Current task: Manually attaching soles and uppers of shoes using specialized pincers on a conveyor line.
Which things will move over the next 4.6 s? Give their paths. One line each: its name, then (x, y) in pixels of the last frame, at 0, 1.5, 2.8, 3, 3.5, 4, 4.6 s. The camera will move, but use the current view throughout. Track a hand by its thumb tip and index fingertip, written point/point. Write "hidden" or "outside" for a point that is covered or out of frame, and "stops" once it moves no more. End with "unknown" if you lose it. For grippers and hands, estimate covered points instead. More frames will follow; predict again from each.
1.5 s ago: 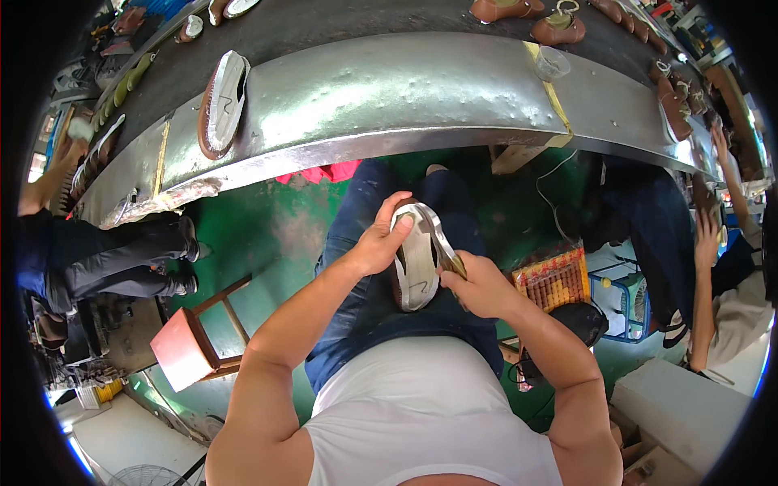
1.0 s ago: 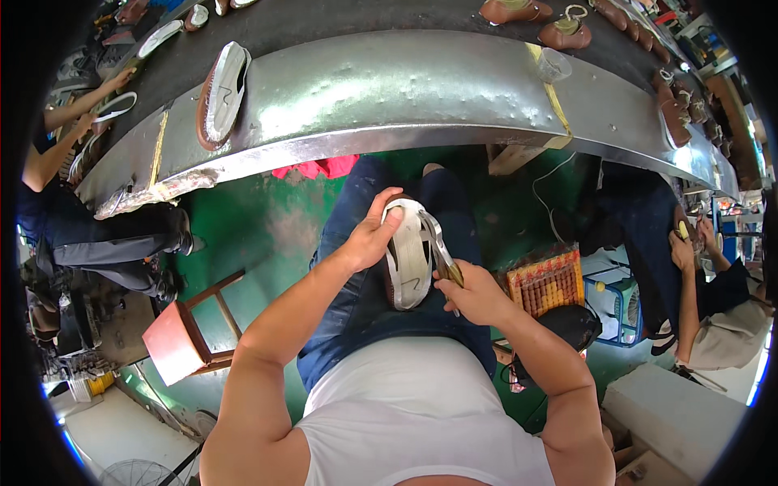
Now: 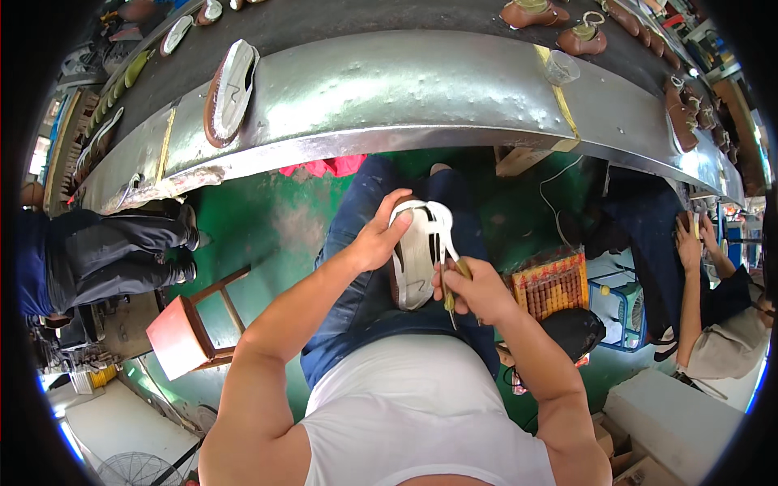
metal lasting pincers: (449, 253) (458, 234) (482, 252) (453, 287) (435, 280) (460, 258) (455, 247)
brown shoe with white insole: (413, 255) (432, 257) (428, 257) (434, 255) (429, 249) (430, 249) (423, 251)
left hand: (408, 215)/(412, 194) (410, 245)/(410, 217) (413, 289)/(409, 240) (418, 294)/(402, 244) (393, 247)/(397, 241) (416, 263)/(417, 235) (409, 286)/(391, 239)
right hand: (448, 269)/(436, 271) (435, 256)/(443, 241) (479, 278)/(485, 272) (473, 304)/(468, 275) (453, 297)/(451, 280) (470, 277)/(473, 257) (460, 265)/(471, 266)

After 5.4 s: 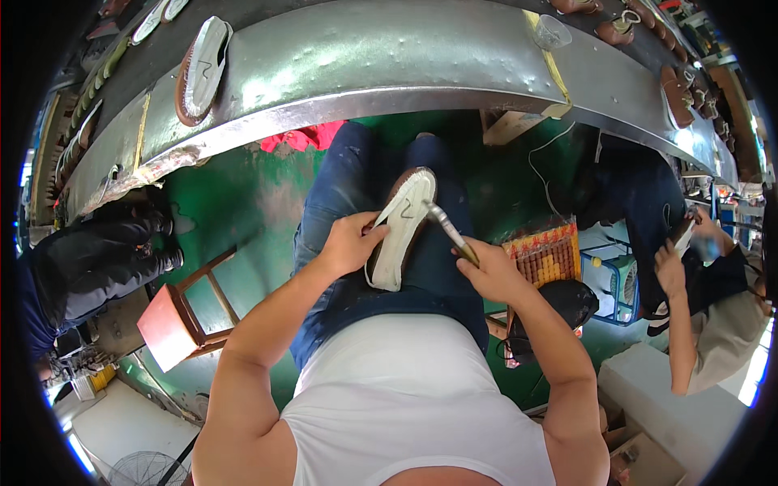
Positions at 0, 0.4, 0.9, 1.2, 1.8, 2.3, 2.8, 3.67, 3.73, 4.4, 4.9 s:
metal lasting pincers: (453, 234) (437, 245) (418, 237) (427, 239) (466, 227) (441, 254) (436, 269) (430, 245) (440, 236) (457, 235) (457, 232)
brown shoe with white insole: (401, 228) (411, 232) (398, 226) (404, 225) (405, 227) (400, 230) (405, 233) (405, 233) (403, 231) outside hidden
brown shoe with white insole: (202, 70) (202, 70) (202, 70) (202, 70) (202, 70) (202, 70) (202, 70) (202, 70) (202, 70) (173, 75) (162, 77)
left hand: (391, 232)/(388, 223) (398, 230)/(394, 229) (382, 205)/(399, 204) (393, 208)/(401, 200) (407, 207)/(405, 202) (411, 213)/(407, 207) (412, 218)/(407, 209) (402, 269)/(377, 218) (399, 269)/(376, 216) outside (204, 31)/(198, 33)
right hand: (461, 261)/(460, 250) (447, 269)/(450, 253) (419, 256)/(430, 256) (420, 257)/(422, 261) (466, 245)/(461, 253) (452, 271)/(462, 269) (444, 283)/(456, 274) (440, 257)/(454, 259) (448, 254)/(456, 260) (464, 242)/(457, 258) (464, 233)/(455, 249)

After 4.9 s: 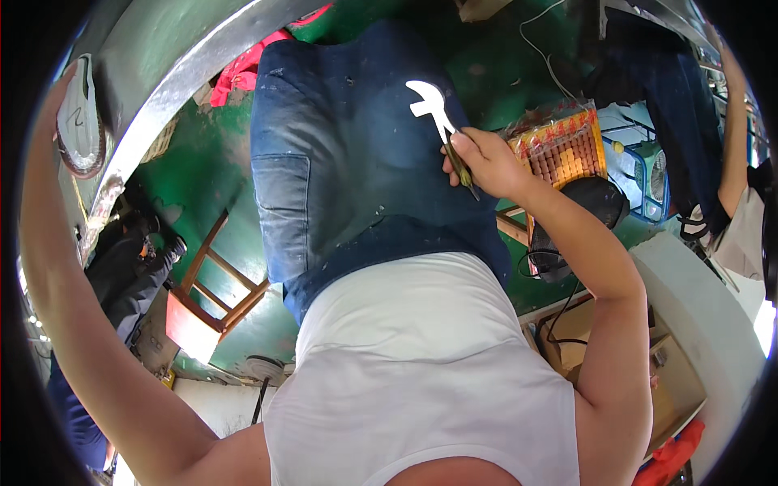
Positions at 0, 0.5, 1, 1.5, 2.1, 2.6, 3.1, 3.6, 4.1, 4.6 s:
metal lasting pincers: (446, 134) (444, 125) (385, 85) (407, 124) (394, 132) (380, 132) (384, 103) (442, 140) (418, 158) (412, 167)
brown shoe with white insole: (80, 117) (296, 140) (364, 149) (359, 146) (364, 148) (355, 153) (365, 147) (394, 138) stops
left hand: (87, 59)/(86, 62) (242, 115)/(235, 93) (325, 167)/(343, 68) (335, 107)/(324, 73) (333, 115)/(324, 77) (316, 121)/(313, 88) (340, 112)/(332, 80) (367, 157)/(378, 100) (389, 189)/(367, 125) (390, 185)/(366, 122)
right hand: (454, 135)/(448, 154) (443, 133)/(447, 150) (379, 147)/(386, 108) (410, 158)/(417, 149) (394, 160)/(393, 159) (386, 152)/(394, 139) (384, 140)/(396, 135) (457, 174)/(458, 157) (454, 171)/(444, 150) (450, 189)/(438, 159)

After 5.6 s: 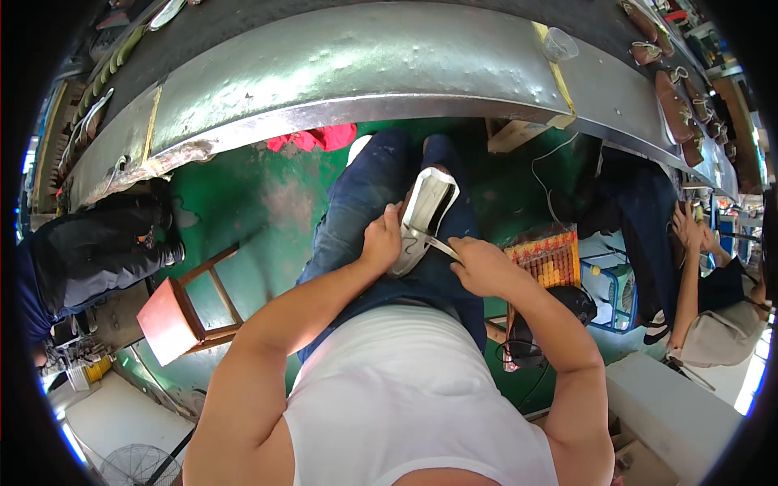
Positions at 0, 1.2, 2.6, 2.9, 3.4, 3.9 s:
metal lasting pincers: (439, 245) (439, 220) (487, 188) (490, 198) (500, 225) (501, 232)
brown shoe with white insole: (422, 221) (417, 224) (415, 234) (414, 235) (414, 230) (417, 191)
left hand: (390, 208)/(400, 207) (402, 239)/(389, 212) (371, 266)/(396, 251) (371, 270)/(395, 255) (354, 268)/(374, 243) (407, 150)/(397, 127)
right hand: (454, 268)/(454, 246) (438, 230)/(445, 238) (502, 181)/(490, 166) (519, 189)/(514, 181) (516, 236)/(514, 222) (489, 250)/(488, 246)

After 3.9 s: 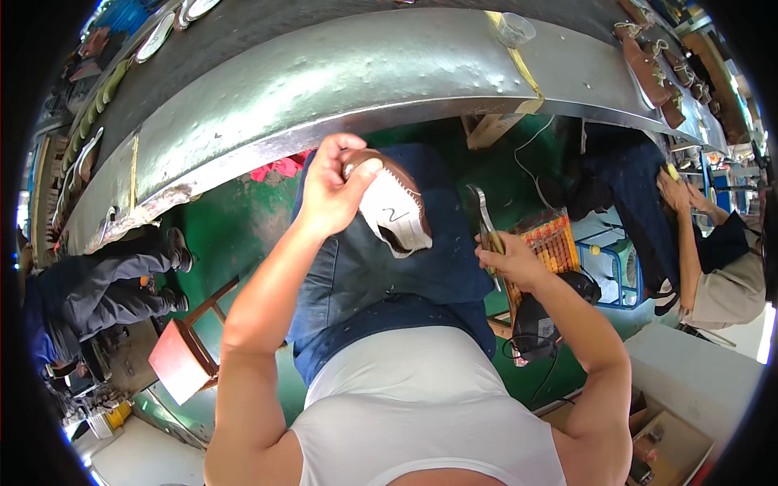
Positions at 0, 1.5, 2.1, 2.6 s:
metal lasting pincers: (487, 228) (425, 246) (464, 238) (452, 254)
brown shoe with white insole: (391, 203) (398, 245) stops
left hand: (374, 164)/(362, 143) (393, 222)/(392, 205) (410, 222)/(403, 216) (417, 227)/(412, 218)
right hand: (478, 249)/(477, 244) (429, 262)/(440, 260) (463, 250)/(463, 261) (460, 273)/(475, 280)

